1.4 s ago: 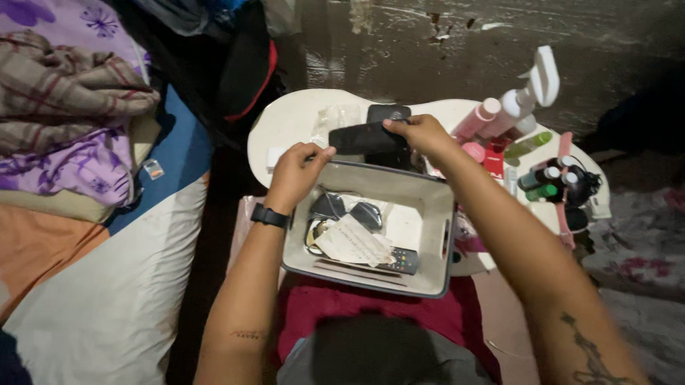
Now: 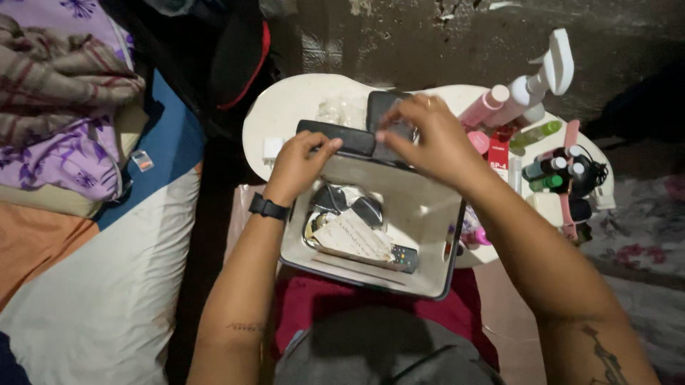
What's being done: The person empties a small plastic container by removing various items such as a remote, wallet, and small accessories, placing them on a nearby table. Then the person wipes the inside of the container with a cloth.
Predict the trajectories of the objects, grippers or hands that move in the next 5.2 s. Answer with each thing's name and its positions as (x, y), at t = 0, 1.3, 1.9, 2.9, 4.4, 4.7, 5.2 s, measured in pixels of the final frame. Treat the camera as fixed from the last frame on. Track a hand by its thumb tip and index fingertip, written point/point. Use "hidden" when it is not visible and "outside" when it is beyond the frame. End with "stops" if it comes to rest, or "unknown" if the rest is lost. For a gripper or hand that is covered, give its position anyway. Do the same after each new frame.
bundle of papers and cards: (353, 237) (350, 238) (342, 272) (366, 112) (390, 131) stops
right hand: (384, 141)/(390, 128) (370, 237)/(373, 218) (376, 272)/(365, 258) (391, 135)/(388, 124) (376, 220)/(374, 209) (379, 229)/(380, 215) (389, 218)/(386, 216)

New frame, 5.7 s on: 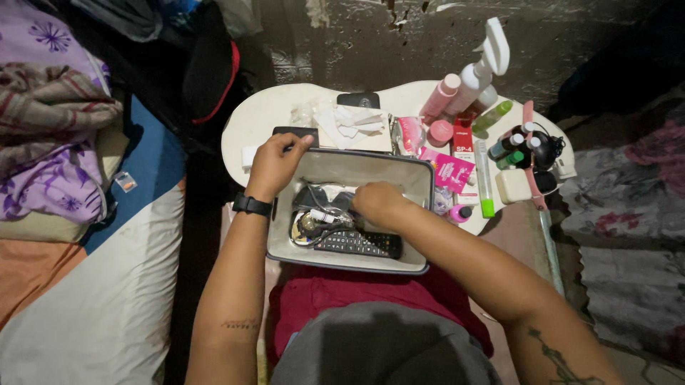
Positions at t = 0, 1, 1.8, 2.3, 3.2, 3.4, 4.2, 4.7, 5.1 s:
sunglasses in clear plastic sleeve: (327, 199) (382, 164) (340, 91) (266, 125) (269, 139) (266, 141) (267, 134) stops
silver metal wristwatch: hidden (343, 210) (343, 210) (343, 210) (343, 210) (343, 210) (343, 210) (343, 210) (355, 192)
left hand: (311, 140)/(303, 148) (365, 179)/(364, 151) (345, 123)/(328, 108) (268, 124)/(250, 125) (263, 136)/(253, 135) (254, 129)/(244, 122) (328, 211)/(321, 202) (326, 208)/(320, 202) (354, 190)/(342, 186)
right hand: (368, 209)/(366, 209) (419, 150)/(420, 150) (427, 147)/(410, 145) (394, 164)/(389, 161) (380, 172)/(379, 166) (379, 172)/(380, 166) (365, 186)/(366, 176) (365, 193)/(368, 182) (360, 211)/(362, 179)

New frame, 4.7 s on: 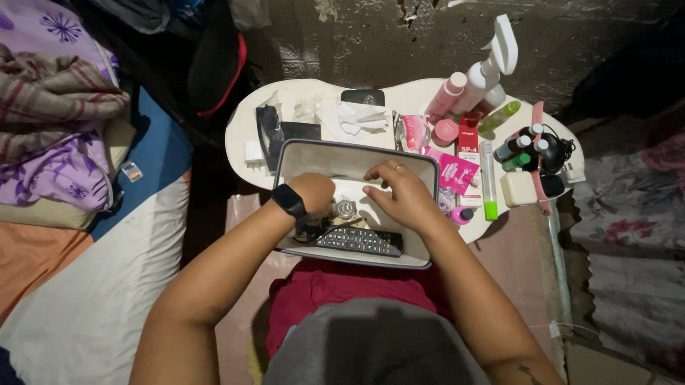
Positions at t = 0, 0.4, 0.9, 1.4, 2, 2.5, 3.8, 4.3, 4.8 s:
silver metal wristwatch: (345, 209) (356, 191) (373, 173) (378, 175) (378, 171) (390, 155) (491, 165) (490, 175) (488, 190)
metal cuticle nippers: hidden hidden (330, 184) (344, 184) hidden hidden (324, 182) stops
left hand: (328, 205)/(322, 199) (356, 189)/(344, 184) (357, 142)/(357, 149) (357, 169)/(353, 170) (367, 187)/(375, 170) (368, 168)/(378, 129) (351, 142)/(344, 132) (352, 145)/(342, 134) (349, 145)/(340, 137)
right hand: (366, 192)/(369, 181) (360, 210)/(364, 178) (363, 197)/(375, 165) (369, 189)/(379, 177) (374, 179)/(385, 168) (389, 162)/(391, 148) (488, 171)/(500, 172) (472, 158)/(481, 150) (382, 231)/(381, 231)

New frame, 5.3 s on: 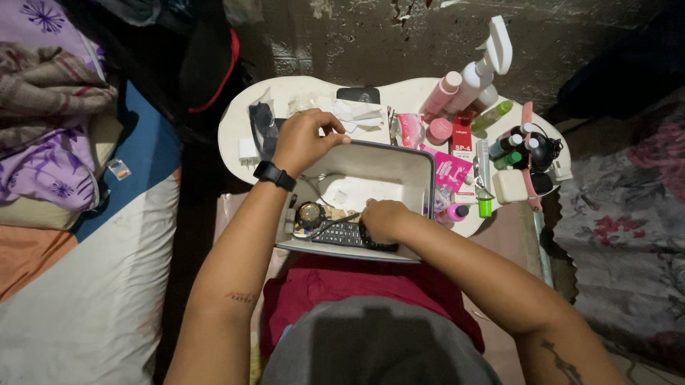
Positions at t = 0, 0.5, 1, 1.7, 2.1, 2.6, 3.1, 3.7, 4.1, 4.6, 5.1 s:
black remote control: (352, 235) (353, 237) (352, 235) (422, 198) (506, 150) (468, 150) (459, 143) (556, 153) (543, 151) (544, 154) hidden
right hand: (377, 229)/(375, 223) (369, 239)/(362, 224) (367, 238)/(364, 225) (435, 208)/(439, 205) (515, 162)/(511, 164) (476, 154)/(471, 164) (470, 150)/(469, 156) (566, 158)/(573, 164) (553, 159)/(558, 165) (561, 163)/(566, 166) (555, 123)/(566, 114)

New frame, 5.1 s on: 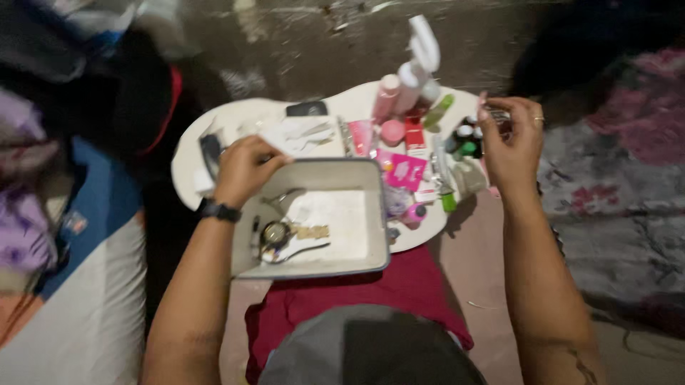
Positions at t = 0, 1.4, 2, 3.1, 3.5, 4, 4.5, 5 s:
black and gold wristwatch: (274, 233) (283, 232) (441, 137) (502, 133) (502, 132) (495, 131) stops
right hand: (480, 117)/(489, 107) (299, 236)/(287, 215) (424, 171)/(453, 128) (484, 140)/(522, 133) (486, 141)/(517, 129) (478, 116)/(498, 91) (307, 231)/(295, 217) (321, 248)/(318, 249)

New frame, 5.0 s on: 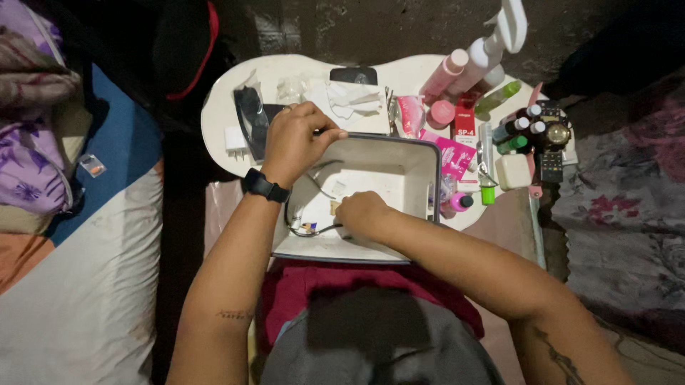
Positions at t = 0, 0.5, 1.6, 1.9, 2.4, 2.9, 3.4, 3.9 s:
thin black eyeglass frame: (310, 233) (312, 235) (509, 112) (588, 133) (564, 104) (484, 154) (502, 159) (478, 147)
right hand: (354, 226)/(350, 226) (345, 230)/(345, 231) (526, 176)/(533, 167) (579, 168)/(589, 166) (547, 136)/(553, 131) (489, 185)/(493, 181) (517, 170)/(522, 168) (508, 167)/(514, 163)

